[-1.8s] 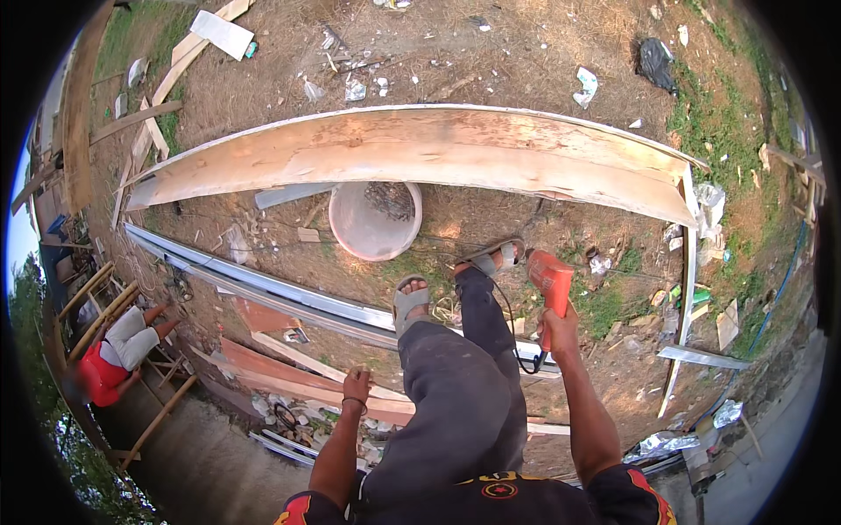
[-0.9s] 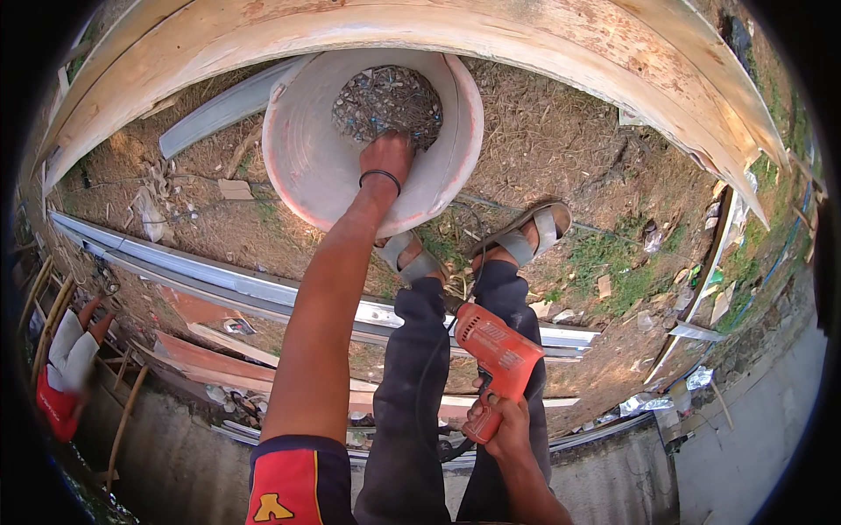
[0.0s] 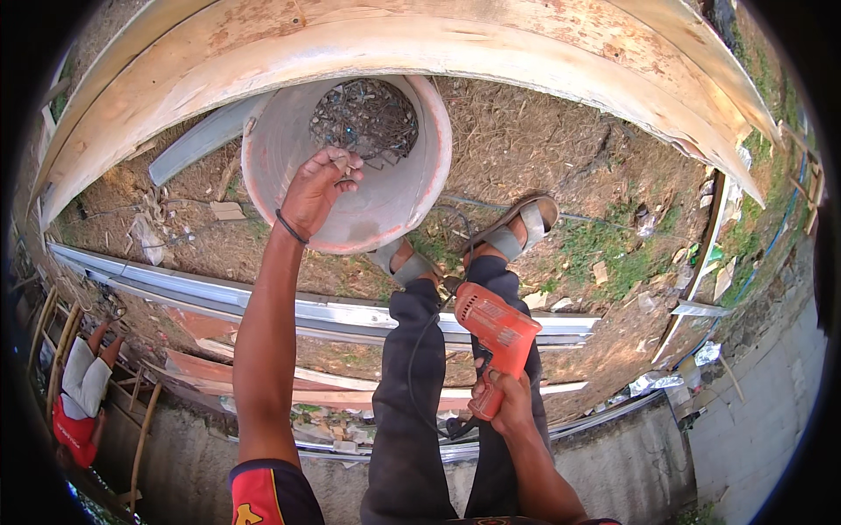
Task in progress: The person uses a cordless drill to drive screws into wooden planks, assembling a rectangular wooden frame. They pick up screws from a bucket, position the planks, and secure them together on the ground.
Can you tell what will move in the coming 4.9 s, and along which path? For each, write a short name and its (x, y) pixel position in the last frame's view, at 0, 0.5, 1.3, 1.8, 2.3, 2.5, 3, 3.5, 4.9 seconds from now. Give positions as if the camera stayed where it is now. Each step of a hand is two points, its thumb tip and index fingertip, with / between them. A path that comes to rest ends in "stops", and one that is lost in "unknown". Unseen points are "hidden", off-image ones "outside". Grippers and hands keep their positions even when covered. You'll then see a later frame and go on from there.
orange power drill: (498, 331) (492, 333) (494, 334) (493, 333) (492, 336) (490, 336) (543, 404) outside hidden
handful of screws: (344, 168) (334, 161) (345, 151) (349, 156) (354, 165) (343, 163) (348, 231) (694, 493) hidden
left hand: (342, 164)/(346, 159) (336, 152)/(338, 149) (346, 159)/(347, 150) (346, 168)/(349, 158) (363, 170)/(356, 165) (346, 169)/(338, 162) (345, 223)/(338, 227) (736, 482)/(703, 499) unknown
right hand: (494, 374)/(483, 362) (489, 376)/(481, 364) (493, 377)/(480, 367) (494, 378)/(483, 366) (491, 379)/(479, 368) (489, 378)/(478, 367) (525, 485)/(526, 454) outside unknown

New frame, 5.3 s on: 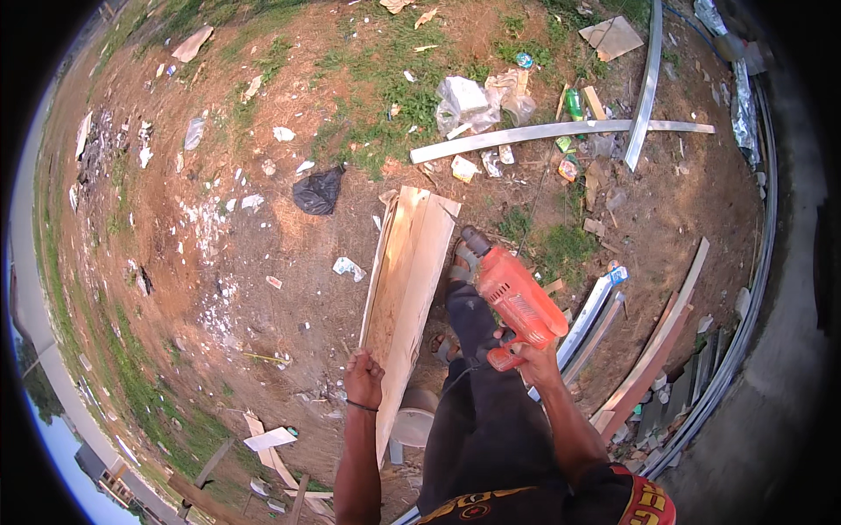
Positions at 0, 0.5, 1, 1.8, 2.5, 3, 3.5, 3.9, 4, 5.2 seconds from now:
orange power drill: (518, 297) (515, 256) (497, 228) (476, 225) stops
long wooden plank frame: (401, 308) (401, 308) (401, 308) (412, 261) (416, 257) (415, 267) (411, 271) (404, 272) (404, 270) (407, 262)
left hand: (363, 348)/(366, 352) (371, 246)/(372, 258) (360, 225)/(361, 237) (387, 242)/(381, 234) (392, 247)/(388, 243) (394, 250)/(391, 243) (392, 254)/(388, 244) (388, 251)/(385, 242) (388, 250)/(387, 243) (393, 261)/(381, 266)
right hand: (513, 348)/(516, 310) (516, 288)/(514, 265) (497, 251)/(494, 238) (472, 230)/(475, 233) (416, 206)/(420, 210) (416, 215)/(420, 216) (414, 217)/(418, 218) (410, 216)/(415, 215) (408, 214)/(411, 214) (414, 222)/(417, 221)

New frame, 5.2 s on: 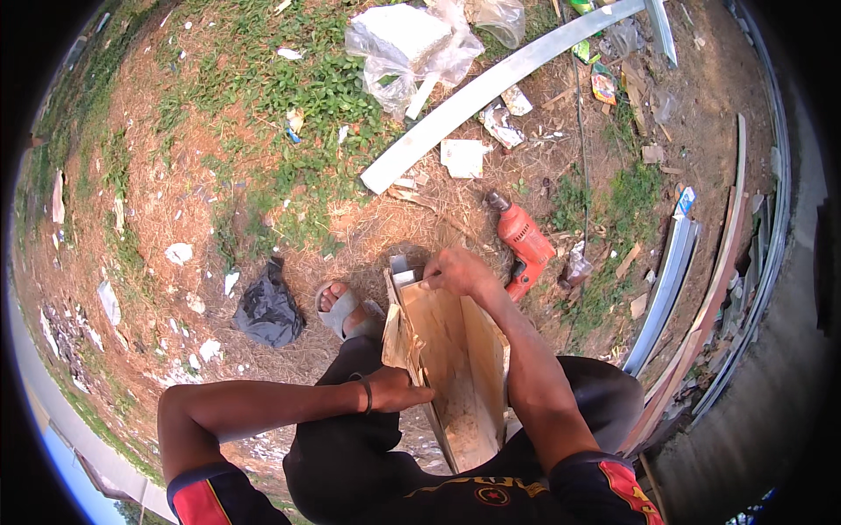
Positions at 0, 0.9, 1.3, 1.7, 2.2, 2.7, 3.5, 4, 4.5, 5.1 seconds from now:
orange power drill: (523, 241) (523, 241) (523, 241) (523, 241) (517, 236) (525, 239) (553, 243) (528, 231) (494, 241) (506, 206)
left hand: (437, 395)/(419, 392) (408, 302)/(399, 279) (403, 301)/(396, 282) (404, 297)/(403, 279) (405, 295)/(405, 277) (401, 296)/(399, 279) (406, 291)/(403, 277) (408, 292)/(404, 273) (408, 292)/(405, 276) (402, 290)/(399, 271)
right hand: (428, 286)/(430, 279) (434, 287)/(434, 283) (426, 282)/(427, 277) (420, 281)/(430, 271) (530, 207)/(546, 210) (531, 256)/(538, 241) (575, 277)/(582, 224) (528, 267)/(564, 240) (478, 281)/(530, 261) (505, 239)/(546, 210)

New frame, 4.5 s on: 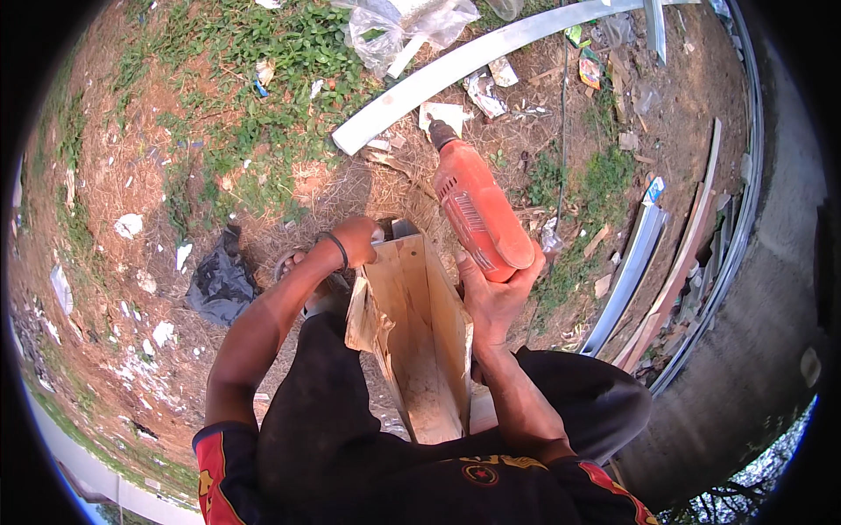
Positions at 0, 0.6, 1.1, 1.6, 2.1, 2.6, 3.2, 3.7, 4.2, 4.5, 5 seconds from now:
orange power drill: (481, 210) (508, 174) (624, 125) (618, 242) (612, 256) (592, 269) (576, 278) (567, 282) (525, 311) (504, 332) (446, 346)
small metal screw: hidden hidden hidden hidden hidden (442, 148) (435, 174) (422, 198) (380, 222) (386, 248) (384, 262)
left hand: (376, 263)/(372, 245) (370, 261)/(366, 240) (373, 264)/(369, 245) (386, 241)/(378, 230) (449, 149)/(443, 147) (445, 153)/(441, 148) (432, 177)/(435, 169) (421, 202)/(413, 204) (380, 215)/(378, 228) (382, 257)/(379, 254) (372, 262)/(383, 265)
right hand: (464, 252)/(517, 233) (502, 207)/(542, 181) (647, 163)/(667, 123) (649, 344)/(670, 256) (622, 319)/(647, 276) (606, 331)/(635, 284) (596, 350)/(622, 286) (588, 353)/(618, 279) (555, 402)/(576, 294) (539, 404)/(557, 328) (469, 412)/(496, 344)

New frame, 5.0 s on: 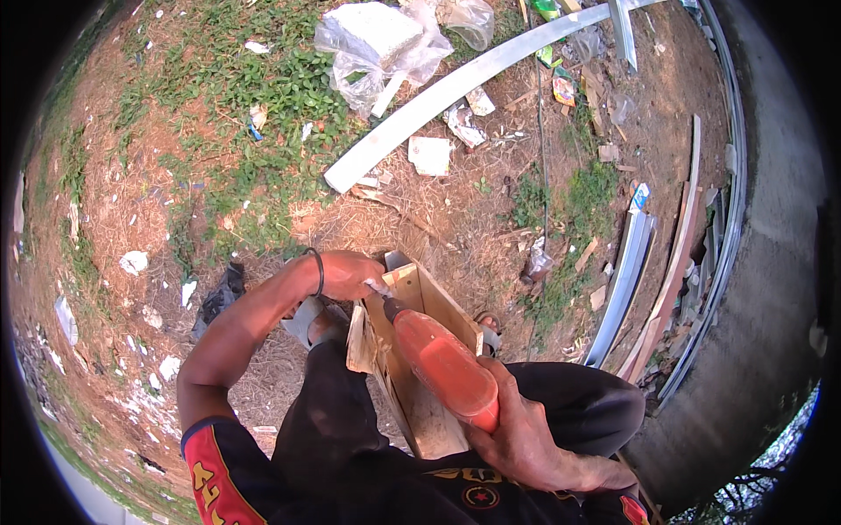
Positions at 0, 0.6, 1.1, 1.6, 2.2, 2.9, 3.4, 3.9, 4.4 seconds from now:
orange power drill: (442, 365) (429, 367) (411, 373) (405, 376) (408, 375) (407, 371) stops
long wooden plank frame: (407, 370) (400, 372) (426, 333) (429, 333) (427, 334) (433, 334) stops
left hand: (369, 293)/(379, 296) (367, 293)/(370, 295) (375, 243)/(364, 259) (376, 258)/(364, 269) (379, 280)/(356, 274) stops
right hand: (468, 424)/(487, 358) (455, 424)/(468, 362) (438, 435)/(441, 371) (430, 437)/(431, 375) (438, 440)/(440, 374) (438, 435)/(438, 370) (420, 429)/(432, 367) (433, 424)/(433, 367) (437, 422)/(435, 365)

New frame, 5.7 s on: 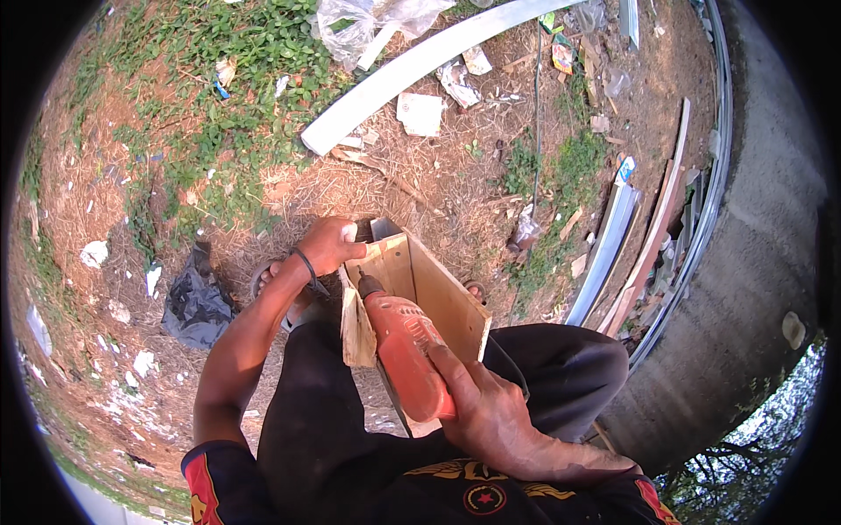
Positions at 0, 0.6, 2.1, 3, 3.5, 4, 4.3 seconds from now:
orange power drill: (409, 352) (410, 343) (395, 337) (538, 295) (597, 361) (535, 423) (516, 498)
long wooden plank frame: (428, 307) (430, 301) (421, 303) (415, 348) (407, 362) stops
left hand: (363, 253)/(340, 248) (366, 248)/(344, 243) (364, 249)/(341, 245) (393, 379)/(360, 366) (382, 515)/(385, 514) (498, 524)/(497, 520) (565, 492)/(564, 491)
right hand: (445, 407)/(440, 349) (445, 396)/(442, 338) (420, 394)/(421, 327) (546, 352)/(560, 308) (593, 399)/(608, 361) (555, 429)/(559, 409) (547, 485)/(533, 489)

